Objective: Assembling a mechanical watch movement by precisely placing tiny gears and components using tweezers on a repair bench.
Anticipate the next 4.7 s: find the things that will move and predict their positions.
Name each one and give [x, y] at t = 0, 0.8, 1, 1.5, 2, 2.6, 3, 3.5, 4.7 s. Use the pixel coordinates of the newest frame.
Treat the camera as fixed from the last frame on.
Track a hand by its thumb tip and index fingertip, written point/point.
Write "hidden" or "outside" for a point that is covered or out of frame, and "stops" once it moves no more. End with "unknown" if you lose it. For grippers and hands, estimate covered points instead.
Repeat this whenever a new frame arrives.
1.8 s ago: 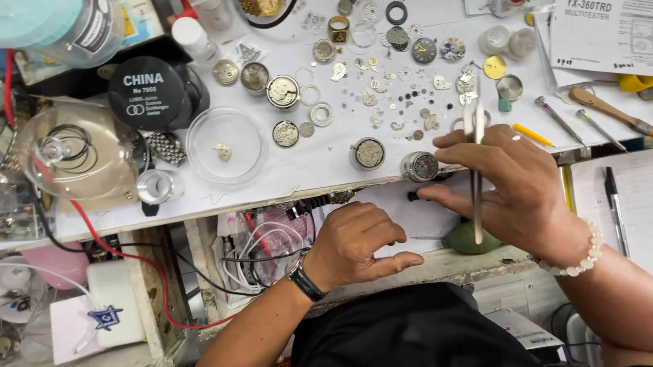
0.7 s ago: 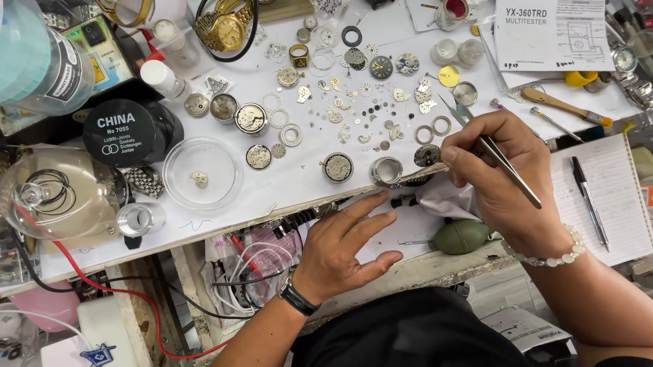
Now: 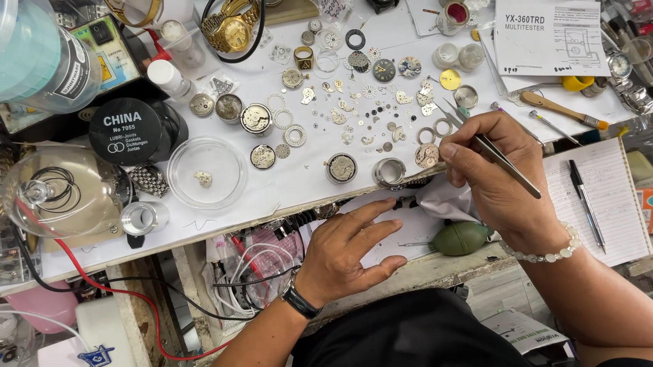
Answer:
steel tweezers: [492, 151] [482, 155] [482, 159] [451, 253] [483, 254] outside outside outside outside
round mechanical watch movement: [428, 156] [418, 156] [419, 167] [393, 264] [421, 250] outside outside outside outside
left hand: [405, 256]/[396, 225] [404, 255]/[395, 224] [407, 261]/[397, 225] [375, 263]/[395, 237] [414, 256]/[414, 201] outside outside outside outside
right hand: [445, 148]/[458, 145] [434, 154]/[452, 148] [437, 160]/[452, 155] [413, 261]/[421, 255] [433, 277]/[447, 254] outside outside outside outside

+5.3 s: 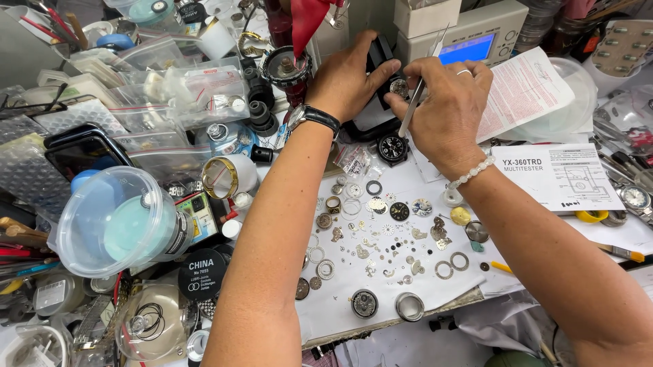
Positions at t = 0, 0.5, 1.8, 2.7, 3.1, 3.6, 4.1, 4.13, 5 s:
steel tweezers: [420, 87] [418, 88] [415, 86] [449, 74] [508, 89] [565, 129] [594, 161] [600, 164] [523, 359]
round mechanical watch movement: [399, 88] [398, 89] [397, 88] [395, 96] [392, 103] stops
black timegrapher microphone clamp: [385, 69] [385, 68] [383, 66] [384, 73] [386, 78] [385, 75] [385, 75] [385, 75] [382, 84]
left hand: [397, 61]/[375, 37] [396, 60]/[373, 39] [396, 60]/[373, 39] [397, 70]/[377, 34] [397, 81]/[384, 36] [394, 89]/[390, 41] [402, 91]/[394, 38] [403, 91]/[394, 37] [417, 357]/[390, 313]
right hand: [387, 94]/[409, 82] [389, 95]/[409, 83] [387, 94]/[408, 82] [414, 68]/[435, 55] [463, 73]/[484, 64] [507, 119]/[534, 108] [534, 152]/[558, 141] [537, 156]/[561, 145] [487, 350]/[495, 339]

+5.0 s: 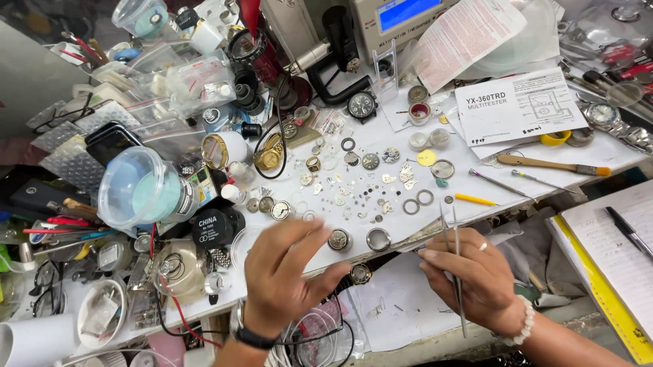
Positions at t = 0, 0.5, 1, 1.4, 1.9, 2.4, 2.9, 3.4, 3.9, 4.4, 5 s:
steel tweezers: [454, 267] [433, 257] [430, 254] [430, 251] [434, 221] [426, 226] [423, 232] stops
left hand: [346, 263]/[325, 232] [307, 293]/[296, 276] [306, 296]/[296, 280] [324, 282]/[292, 247] [339, 264]/[297, 230] [341, 262]/[303, 232] [348, 264]/[311, 230] [350, 262]/[313, 228] [346, 265]/[307, 229] [345, 264]/[307, 229] [338, 262]/[305, 227]
right hand: [426, 264]/[429, 252] [411, 251]/[411, 245] [407, 251]/[410, 245] [410, 247]/[412, 242] [413, 219]/[419, 213] [404, 224]/[408, 219] stops

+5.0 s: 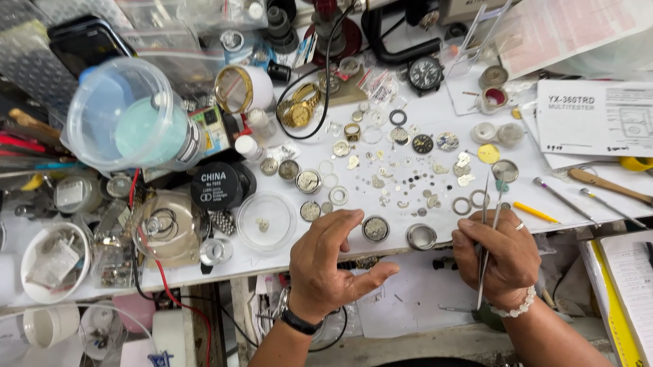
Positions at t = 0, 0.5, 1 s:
steel tweezers: [487, 242] [490, 236] [461, 240]
left hand: [394, 265]/[358, 215] [395, 255]/[351, 208] [394, 247]/[352, 205]
right hand: [460, 228]/[466, 221] [460, 227]/[470, 223] [412, 249]/[437, 219]

